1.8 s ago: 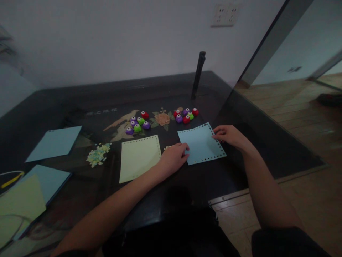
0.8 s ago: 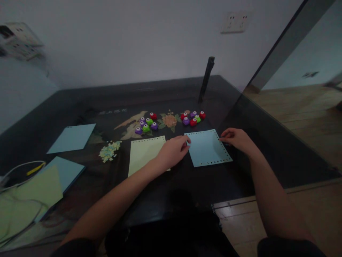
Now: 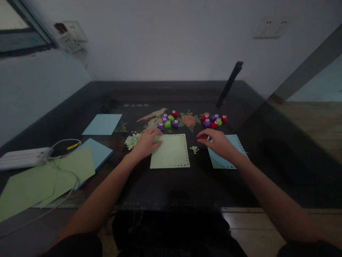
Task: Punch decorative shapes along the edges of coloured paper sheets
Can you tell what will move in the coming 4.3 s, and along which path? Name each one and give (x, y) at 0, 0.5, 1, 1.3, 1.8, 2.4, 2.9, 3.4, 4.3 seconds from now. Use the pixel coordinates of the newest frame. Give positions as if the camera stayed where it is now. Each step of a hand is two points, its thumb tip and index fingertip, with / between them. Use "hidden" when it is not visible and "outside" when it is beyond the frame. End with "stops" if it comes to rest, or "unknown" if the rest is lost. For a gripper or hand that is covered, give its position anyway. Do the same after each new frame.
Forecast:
light green punched paper sheet: (170, 151) (170, 151) (171, 149) (170, 150) (170, 150) (169, 142) (170, 129) (183, 129) (190, 132)
left hand: (161, 141)/(163, 135) (162, 144)/(163, 133) (161, 143)/(162, 134) (161, 143)/(163, 134) (160, 140)/(162, 132) (162, 140)/(161, 140) (160, 132)/(161, 133) (171, 141)/(171, 144) (178, 147)/(175, 155)
right hand: (198, 140)/(197, 139) (180, 144)/(180, 135) (183, 137)/(182, 136) (183, 136)/(178, 133) (183, 135)/(181, 135) (184, 130)/(185, 130) (183, 136)/(180, 134) (190, 143)/(190, 145) (193, 149)/(193, 152)

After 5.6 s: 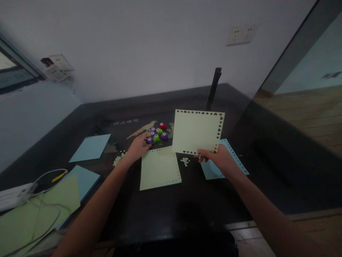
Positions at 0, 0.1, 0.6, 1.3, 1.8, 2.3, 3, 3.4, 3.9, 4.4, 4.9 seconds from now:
light green punched paper sheet: (197, 132) (198, 132) (198, 132) (209, 130) (208, 131) (204, 133) (199, 138) stops
small purple craft punch: (149, 140) (149, 140) (149, 142) (180, 158) (179, 161) (177, 160) stops
left hand: (151, 145)/(152, 137) (151, 145)/(152, 137) (151, 145)/(151, 141) (182, 157)/(184, 152) (184, 165)/(182, 158) (182, 163)/(180, 158) stops
right hand: (198, 151)/(198, 154) (199, 150)/(199, 154) (199, 150)/(198, 153) (204, 150)/(202, 152) (199, 155)/(201, 161) (198, 157)/(200, 164) (196, 160)/(198, 164) stops

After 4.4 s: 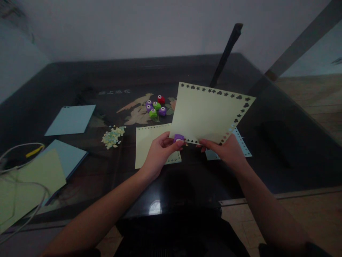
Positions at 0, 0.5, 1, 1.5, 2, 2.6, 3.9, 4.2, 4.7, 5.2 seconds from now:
light green punched paper sheet: (209, 115) (208, 115) (208, 116) (207, 116) (207, 116) (209, 116) (223, 125) (228, 121) (222, 124) (223, 125)
small purple craft punch: (179, 139) (179, 139) (179, 139) (179, 139) (179, 140) (178, 139) (187, 146) (190, 140) stops
left hand: (184, 141)/(182, 137) (185, 141)/(183, 137) (183, 141)/(182, 137) (183, 141)/(182, 137) (184, 142)/(182, 138) (184, 142)/(181, 138) (192, 149)/(190, 145) (195, 143)/(193, 141) stops
right hand: (200, 141)/(202, 144) (201, 142)/(201, 144) (200, 142)/(202, 147) (200, 143)/(203, 148) (200, 143)/(202, 147) (200, 143)/(203, 147) (210, 152)/(212, 158) (212, 148)/(214, 153) stops

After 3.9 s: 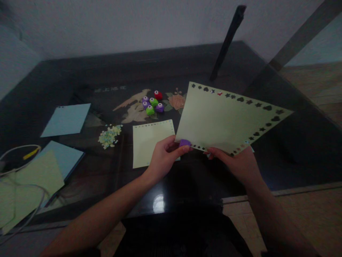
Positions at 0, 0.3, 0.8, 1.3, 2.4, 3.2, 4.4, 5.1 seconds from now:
light green punched paper sheet: (223, 120) (229, 116) (223, 119) (224, 120) (232, 116) (242, 114) (260, 118) (270, 89)
small purple craft punch: (185, 144) (188, 138) (187, 139) (188, 139) (188, 140) (183, 140) (180, 124) (184, 105)
left hand: (190, 147)/(189, 143) (193, 140)/(192, 138) (194, 142)/(191, 139) (194, 142)/(191, 140) (195, 145)/(191, 136) (182, 145)/(188, 129) (184, 129)/(184, 116) unknown
right hand: (210, 149)/(212, 156) (212, 145)/(214, 151) (210, 146)/(211, 152) (210, 147)/(212, 151) (214, 145)/(217, 150) (219, 143)/(221, 147) (245, 139)/(239, 146) (257, 110)/(254, 113)

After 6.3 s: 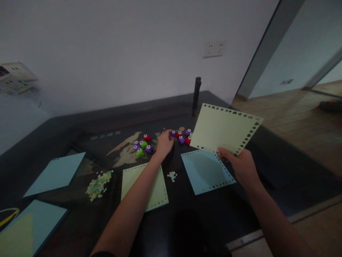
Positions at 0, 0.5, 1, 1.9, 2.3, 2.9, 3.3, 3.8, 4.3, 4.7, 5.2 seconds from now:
light green punched paper sheet: (223, 129) (216, 134) (202, 147) (205, 166) (206, 171) (205, 170) (205, 170) (205, 170) (205, 171) (206, 173) (194, 177)
left hand: (172, 138)/(173, 132) (175, 133)/(177, 129) (182, 153)/(181, 156) (189, 174)/(190, 171) (191, 178)/(192, 174) (191, 180)/(193, 175) (191, 180)/(193, 177) (192, 181)/(194, 178) (192, 181)/(194, 179) (187, 179)/(189, 176) (125, 173)/(129, 168)
right hand: (219, 150)/(220, 153) (215, 151)/(216, 151) (208, 156)/(208, 155) (218, 155)/(216, 142) (219, 159)/(214, 150) (217, 160)/(212, 151) (216, 160)/(212, 152) (216, 159)/(213, 153) (216, 159)/(213, 154) (217, 157)/(214, 153) (187, 162)/(183, 161)

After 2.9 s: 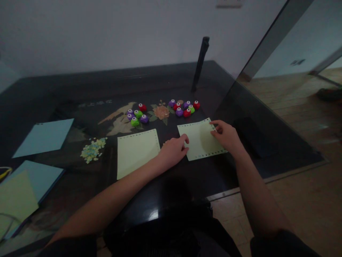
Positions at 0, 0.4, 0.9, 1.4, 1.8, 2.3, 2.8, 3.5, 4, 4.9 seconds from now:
light green punched paper sheet: (201, 139) (202, 140) (201, 140) (202, 140) (202, 141) (193, 143) stops
light green punched paper sheet: (138, 151) (138, 151) (138, 151) (138, 151) (138, 151) (138, 151) (138, 151) (139, 152) (130, 145) (131, 129)
left hand: (186, 149)/(188, 144) (187, 149)/(189, 146) (187, 150)/(189, 147) (187, 150)/(189, 148) (183, 147)/(185, 144) (120, 139)/(124, 136) (130, 148)/(127, 135) (130, 147)/(126, 138) (116, 135)/(112, 133) (129, 146)/(134, 146)
right hand: (213, 132)/(210, 124) (213, 132)/(210, 125) (212, 132)/(210, 127) (212, 132)/(210, 127) (214, 130)/(212, 126) (184, 131)/(180, 130) (153, 140)/(152, 133) (154, 140)/(151, 132) (149, 135)/(150, 131) (148, 129)/(153, 129)

